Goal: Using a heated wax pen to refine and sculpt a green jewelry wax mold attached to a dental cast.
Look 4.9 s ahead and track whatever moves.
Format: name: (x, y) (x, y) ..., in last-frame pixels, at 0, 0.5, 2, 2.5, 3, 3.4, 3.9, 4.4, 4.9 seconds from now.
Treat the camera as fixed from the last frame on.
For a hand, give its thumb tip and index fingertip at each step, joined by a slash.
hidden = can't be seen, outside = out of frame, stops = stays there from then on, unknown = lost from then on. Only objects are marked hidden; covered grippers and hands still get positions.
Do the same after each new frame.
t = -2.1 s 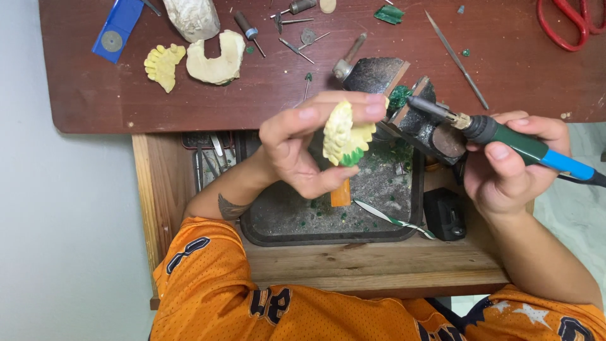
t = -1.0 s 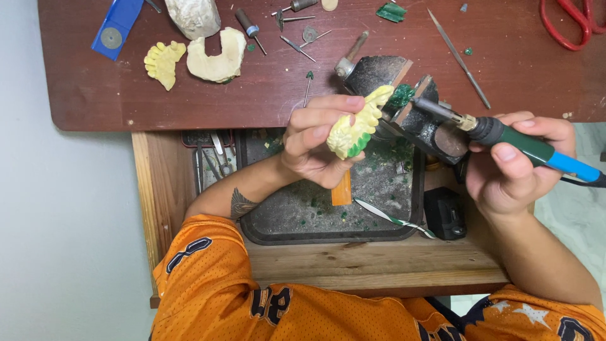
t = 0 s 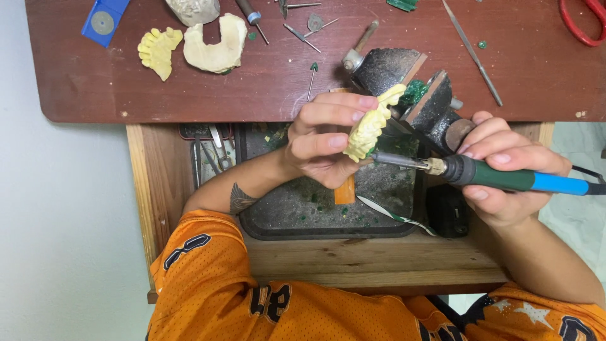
yellow dental cast with green wax: (370, 125) (371, 125) (371, 126) (369, 126) (366, 122) (356, 116) (364, 108) (373, 108) (377, 110)
green and blue heated wax pen: (488, 174) (486, 174) (487, 173) (491, 172) (525, 156) (530, 149) (524, 144) (522, 144) (528, 148)
left hand: (373, 151)/(346, 141) (373, 151)/(346, 141) (373, 153)/(346, 144) (374, 153)/(340, 143) (364, 140)/(314, 132) (358, 135)/(324, 125) (363, 134)/(339, 130) (370, 139)/(350, 134) (374, 135)/(352, 126)
right hand: (467, 193)/(494, 165) (466, 192)/(493, 164) (468, 191)/(493, 163) (473, 189)/(498, 160) (517, 171)/(548, 143) (529, 159)/(556, 137) (520, 155)/(549, 133) (520, 154)/(547, 133) (523, 158)/(551, 135)

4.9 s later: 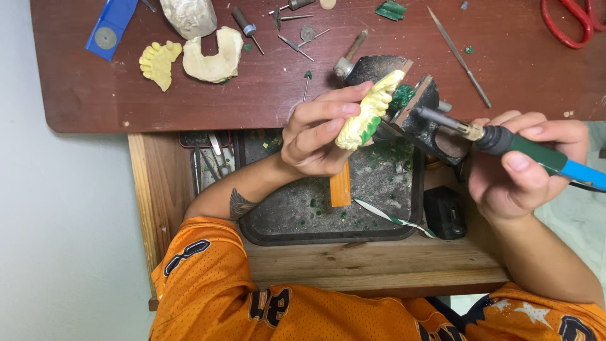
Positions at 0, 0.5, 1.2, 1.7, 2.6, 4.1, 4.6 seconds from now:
yellow dental cast with green wax: (368, 112) (368, 112) (369, 112) (370, 112) (371, 112) (363, 133) (362, 142)
green and blue heated wax pen: (517, 146) (481, 169) (478, 166) (479, 167) (479, 169) (487, 173) (506, 164)
left hand: (368, 136)/(344, 127) (369, 134)/(347, 122) (368, 135)/(346, 121) (370, 135)/(347, 122) (368, 136)/(347, 123) (370, 156)/(334, 152) (371, 156)/(344, 158)
right hand: (513, 155)/(537, 133) (460, 182)/(489, 156) (455, 181)/(489, 155) (456, 181)/(489, 154) (456, 182)/(489, 155) (469, 184)/(498, 159) (499, 179)/(524, 152)

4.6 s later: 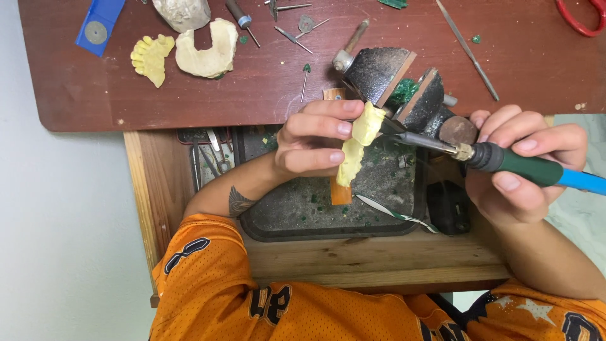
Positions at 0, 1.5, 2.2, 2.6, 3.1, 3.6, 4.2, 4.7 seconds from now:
yellow dental cast with green wax: (360, 140) (342, 121) (353, 124) stops
green and blue heated wax pen: (509, 162) (518, 142) (501, 169) (479, 176) stops
left hand: (369, 153)/(341, 157) (365, 145)/(331, 124) (359, 150)/(335, 119) (353, 156)/(336, 116) stops
right hand: (502, 177)/(528, 150) (515, 150)/(542, 129) (490, 185)/(520, 157) (458, 192)/(489, 163) stops

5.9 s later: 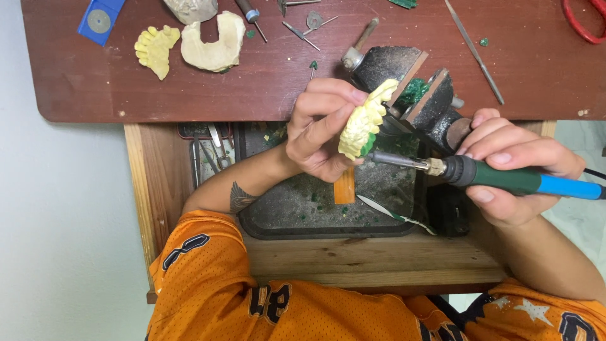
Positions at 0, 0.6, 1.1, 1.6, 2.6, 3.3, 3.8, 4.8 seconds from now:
yellow dental cast with green wax: (364, 121) (364, 121) (364, 121) (365, 120) (362, 126) (364, 126) (367, 128) (375, 137)
green and blue heated wax pen: (490, 176) (491, 175) (490, 173) (497, 168) (504, 167) (514, 162) (528, 156) (531, 145)
left hand: (364, 152)/(354, 112) (364, 153)/(355, 111) (363, 151)/(355, 111) (364, 147)/(338, 116) (367, 142)/(334, 142) (371, 139)/(331, 145) (380, 140)/(347, 153) (369, 161)/(370, 144)
right hand: (471, 191)/(500, 162) (471, 191)/(500, 162) (468, 187)/(498, 159) (483, 184)/(511, 156) (495, 181)/(524, 155) (509, 177)/(533, 149) (520, 171)/(548, 144) (530, 152)/(556, 133)

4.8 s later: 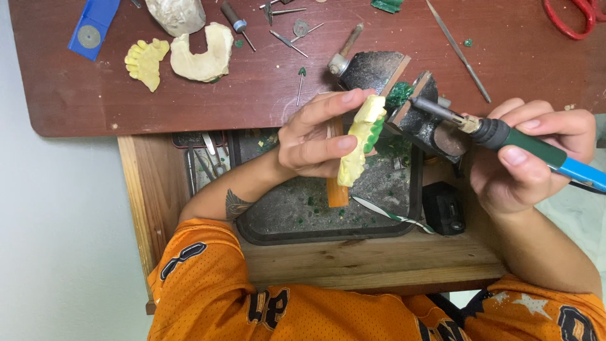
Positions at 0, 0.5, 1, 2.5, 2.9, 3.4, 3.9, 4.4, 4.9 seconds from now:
green and blue heated wax pen: (513, 140) (513, 140) (490, 168) stops
left hand: (359, 162)/(357, 145) (364, 150)/(352, 135) (365, 145)/(349, 144) stops
right hand: (513, 147)/(536, 128) (513, 148)/(536, 129) (471, 176)/(505, 153) (470, 176)/(505, 153) (469, 176)/(504, 153) (470, 175)/(505, 153) (470, 177)/(504, 154) (474, 178)/(508, 154) (467, 178)/(506, 157)

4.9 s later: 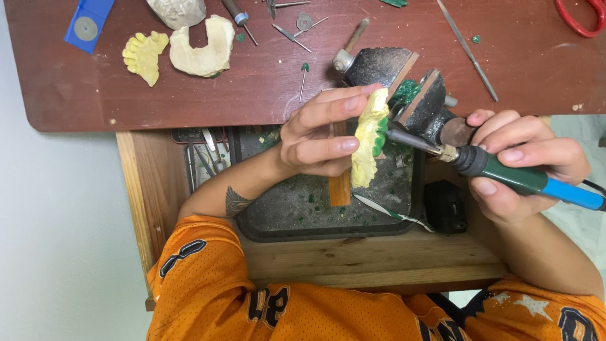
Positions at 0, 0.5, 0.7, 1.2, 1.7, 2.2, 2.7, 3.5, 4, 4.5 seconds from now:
yellow dental cast with green wax: (369, 136) (359, 129) (358, 127) (359, 120) (371, 120) stops
green and blue heated wax pen: (497, 169) (514, 166) (522, 159) (526, 148) (522, 145) (521, 145) (520, 144) (492, 168) stops
left hand: (368, 140)/(357, 143) (367, 154)/(345, 130) (357, 144)/(337, 120) (353, 145)/(334, 125) (362, 148)/(347, 136) (362, 143)/(346, 132) (358, 145)/(345, 126) stops
right hand: (474, 178)/(516, 157) (502, 179)/(537, 154) (514, 171)/(544, 145) (520, 156)/(551, 135) (516, 152)/(548, 130) (514, 152)/(546, 132) (516, 151)/(545, 131) (469, 176)/(504, 156) stops

